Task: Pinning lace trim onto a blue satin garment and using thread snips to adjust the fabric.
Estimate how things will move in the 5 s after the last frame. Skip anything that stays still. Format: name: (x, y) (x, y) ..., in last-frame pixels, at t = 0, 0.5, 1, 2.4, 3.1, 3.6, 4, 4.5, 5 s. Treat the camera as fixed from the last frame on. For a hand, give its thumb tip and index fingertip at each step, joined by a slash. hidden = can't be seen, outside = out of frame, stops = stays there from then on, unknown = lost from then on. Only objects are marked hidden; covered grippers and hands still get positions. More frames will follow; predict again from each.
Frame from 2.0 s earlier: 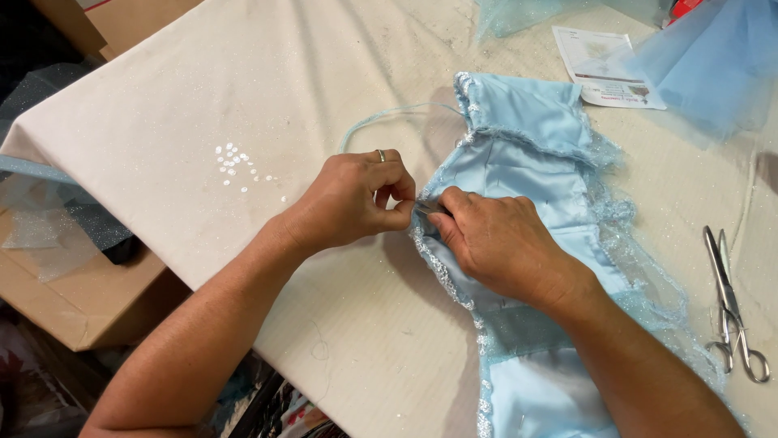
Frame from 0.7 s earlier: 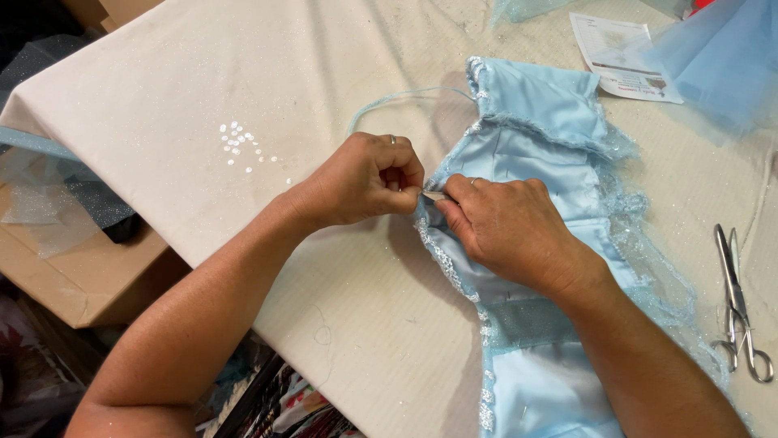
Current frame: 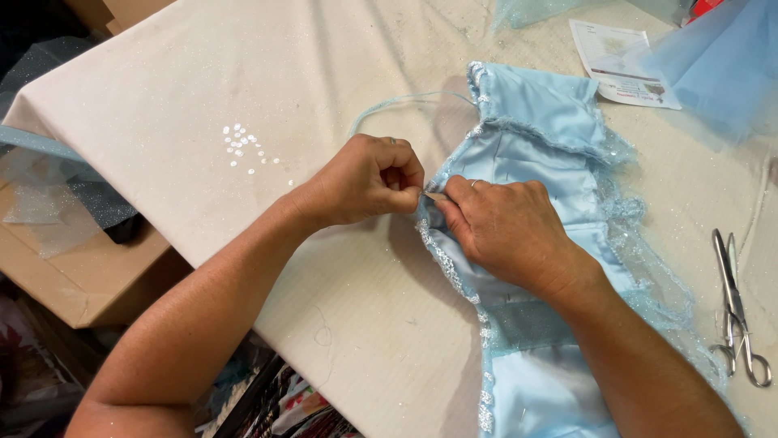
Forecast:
black thread snips: (442, 198) (448, 193) (443, 197) (441, 196) (472, 160) (503, 138) (507, 133) (485, 156) (505, 170)
left hand: (416, 199)/(413, 197) (415, 192)/(418, 192) (420, 198)/(417, 194) (415, 196)/(414, 193) (394, 190)/(390, 186) (291, 157)/(282, 158) (343, 178)/(343, 160) (448, 234)/(441, 220) (449, 232)/(446, 211)
right hand: (439, 206)/(462, 210) (450, 200)/(462, 208) (441, 205)/(464, 209) (439, 204)/(457, 209) (476, 167)/(470, 186) (512, 143)/(489, 164) (518, 139)/(493, 164) (492, 159)/(473, 189) (493, 153)/(483, 182)

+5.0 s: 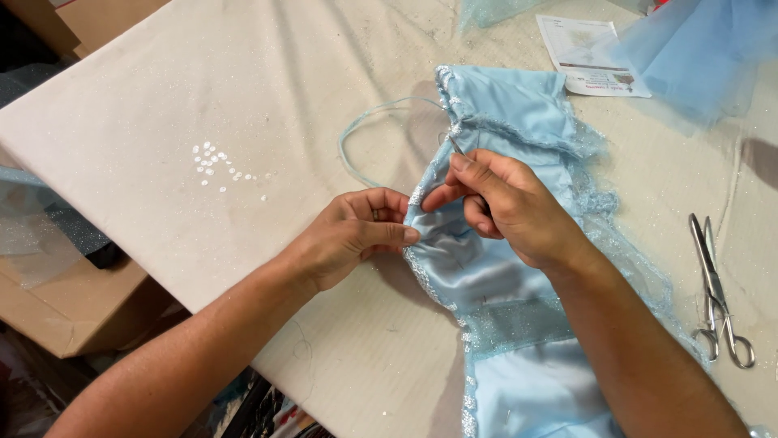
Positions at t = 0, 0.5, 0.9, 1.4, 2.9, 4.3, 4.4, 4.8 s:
black thread snips: (469, 173) (472, 176) (468, 175) (470, 180) (453, 244) stops
left hand: (421, 237)/(418, 216) (417, 225)/(404, 195) (419, 224)/(406, 198) (409, 209)/(402, 202) (393, 208)/(401, 204) (398, 206)/(401, 203) stops
right hand: (455, 156)/(449, 186) (453, 157)/(447, 182) (453, 161)/(446, 187) (453, 159)/(445, 182) (423, 204)/(417, 235) stops

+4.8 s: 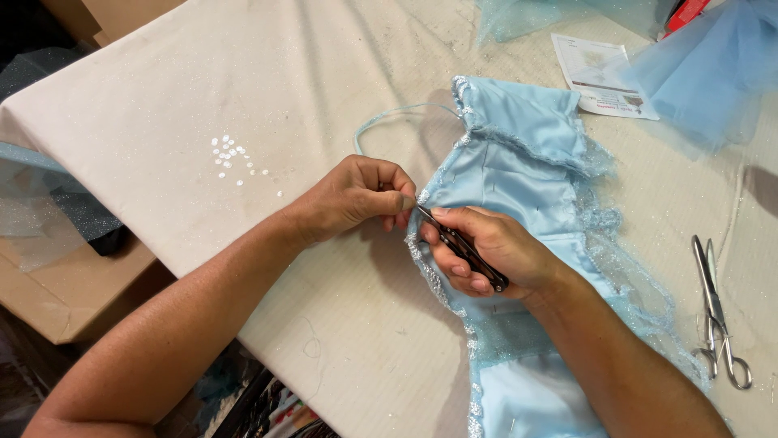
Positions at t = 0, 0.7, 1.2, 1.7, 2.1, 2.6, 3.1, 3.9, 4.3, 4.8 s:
black thread snips: (464, 248) (484, 239) (498, 223) (482, 164) (479, 192) (475, 191) (474, 188) (477, 204) stops
left hand: (411, 209)/(414, 207) (343, 147)/(346, 143) (275, 150)/(275, 139) (438, 253)/(432, 234) (445, 251)/(442, 229) (440, 232)/(436, 220) (436, 239)/(437, 229) (431, 222)/(432, 222) (424, 219)/(428, 221) (419, 210)/(430, 217)
right hand: (435, 209)/(429, 238) (455, 196)/(445, 231) (478, 178)/(463, 213) (487, 157)/(459, 181) (446, 206)/(442, 180) (451, 195)/(448, 178) (443, 195)/(442, 190) (445, 220)/(445, 209) (438, 216)/(438, 207) (437, 216)/(437, 211)

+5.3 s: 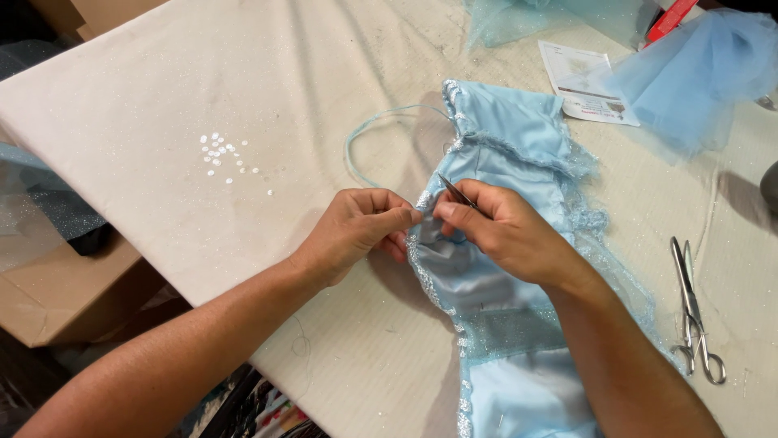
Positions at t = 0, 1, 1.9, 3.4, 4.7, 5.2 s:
blue satin garment with lace trim: (523, 319) (593, 333) (624, 332) (613, 346) stops
black thread snips: (466, 201) (474, 313) (592, 331) (523, 342) stops
left hand: (415, 218)/(414, 223) (440, 250)/(441, 262) (518, 294)/(508, 305) (502, 319)/(498, 327) stops
right hand: (441, 204)/(437, 220) (473, 300)/(463, 275) (610, 314)/(563, 316) (520, 349)/(523, 363) stops

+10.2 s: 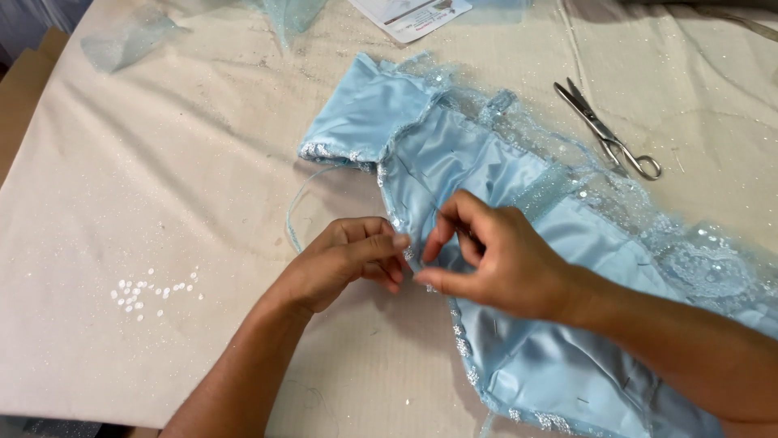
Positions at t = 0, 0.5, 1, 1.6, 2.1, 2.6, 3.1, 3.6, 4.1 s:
black thread snips: (474, 240) (452, 243) (454, 240) (447, 243) (446, 237) (443, 232) (441, 234) (447, 233) (459, 221)
left hand: (407, 242)/(407, 257) (402, 227)/(398, 242) (399, 227)/(394, 240) (404, 233)/(400, 246) (405, 234)/(402, 244) (402, 231)/(402, 242) (403, 228)/(401, 239) (412, 263)/(404, 242) (387, 231)/(385, 220)
right hand: (424, 283)/(441, 247) (412, 270)/(435, 249) (416, 270)/(436, 243) (417, 271)/(432, 247) (418, 266)/(434, 238) (405, 281)/(431, 247) (405, 285)/(433, 246) (406, 290)/(435, 244) (437, 228)/(435, 226)

